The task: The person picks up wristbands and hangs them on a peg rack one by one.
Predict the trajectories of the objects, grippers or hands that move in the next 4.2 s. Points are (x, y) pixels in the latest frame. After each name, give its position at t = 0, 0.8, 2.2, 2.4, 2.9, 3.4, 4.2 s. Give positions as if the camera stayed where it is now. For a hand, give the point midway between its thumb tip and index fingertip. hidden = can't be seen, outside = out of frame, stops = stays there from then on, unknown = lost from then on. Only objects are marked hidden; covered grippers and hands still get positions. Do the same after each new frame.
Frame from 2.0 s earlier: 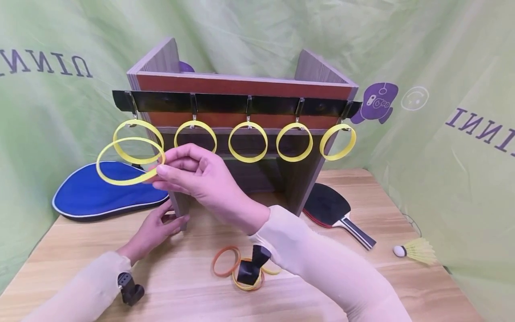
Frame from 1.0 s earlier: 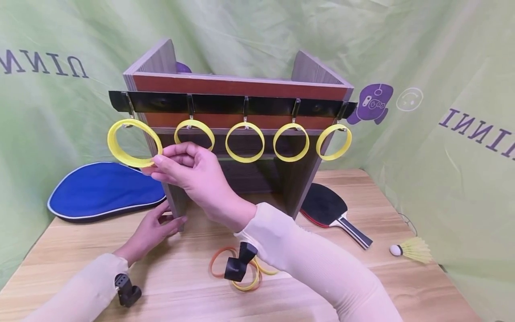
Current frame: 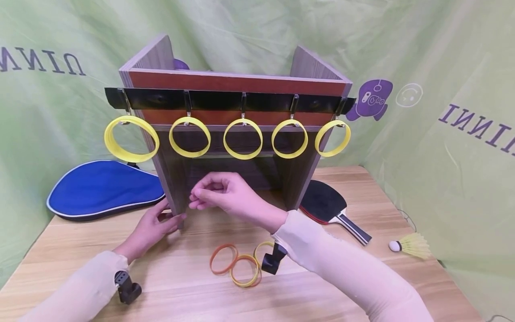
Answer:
orange wristband: (224, 259) (224, 259) (226, 252) (224, 249) (205, 233) (192, 206) (184, 138)
right hand: (193, 197) (231, 246) (235, 245) (233, 242) (220, 227) (213, 200) (207, 150)

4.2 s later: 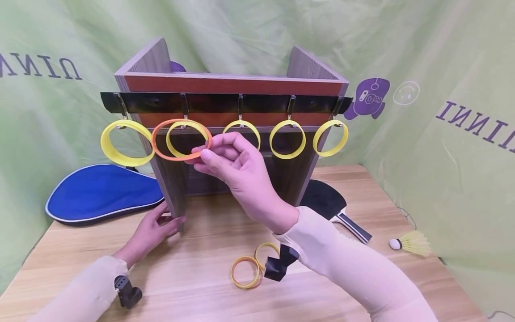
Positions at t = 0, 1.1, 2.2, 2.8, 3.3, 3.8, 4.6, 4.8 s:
yellow wristband: (245, 273) (245, 273) (245, 273) (245, 273) (245, 272) (244, 272) (241, 265) (238, 256)
right hand: (204, 152) (204, 157) (223, 222) (249, 255) (250, 262) (250, 261) (247, 257) (247, 245)

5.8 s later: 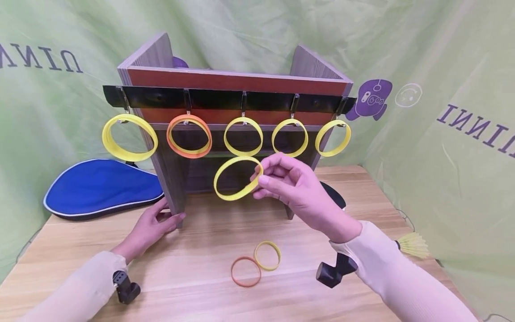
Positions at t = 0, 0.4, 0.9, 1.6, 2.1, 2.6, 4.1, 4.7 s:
yellow wristband: (239, 178) (244, 143) (245, 133) (245, 137) stops
right hand: (259, 179) (265, 154) (263, 145) (259, 150) (249, 178) (241, 230) (242, 258) (246, 259)

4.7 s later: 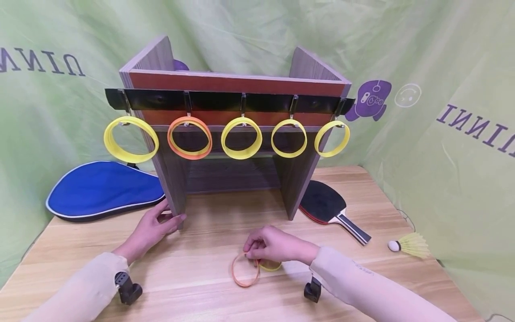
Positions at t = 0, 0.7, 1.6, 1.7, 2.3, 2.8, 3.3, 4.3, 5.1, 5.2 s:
orange wristband: (246, 269) (255, 237) (286, 155) (289, 148) (290, 137) stops
right hand: (247, 259) (262, 228) (303, 151) (306, 145) (305, 139) (300, 149) (291, 168) (275, 250) stops

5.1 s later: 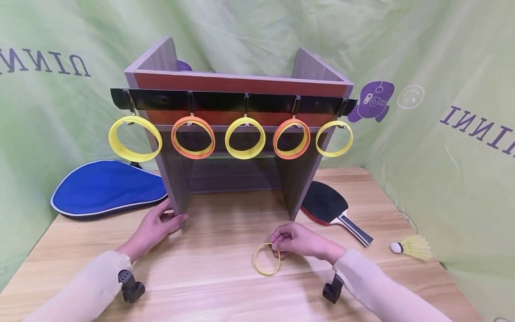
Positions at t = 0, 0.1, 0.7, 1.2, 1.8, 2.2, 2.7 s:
yellow wristband: (267, 259) (267, 257) (275, 230) (307, 184) (336, 135) (335, 140) (331, 139)
right hand: (272, 250) (274, 250) (285, 224) (324, 179) (354, 134) (348, 138) (341, 144)

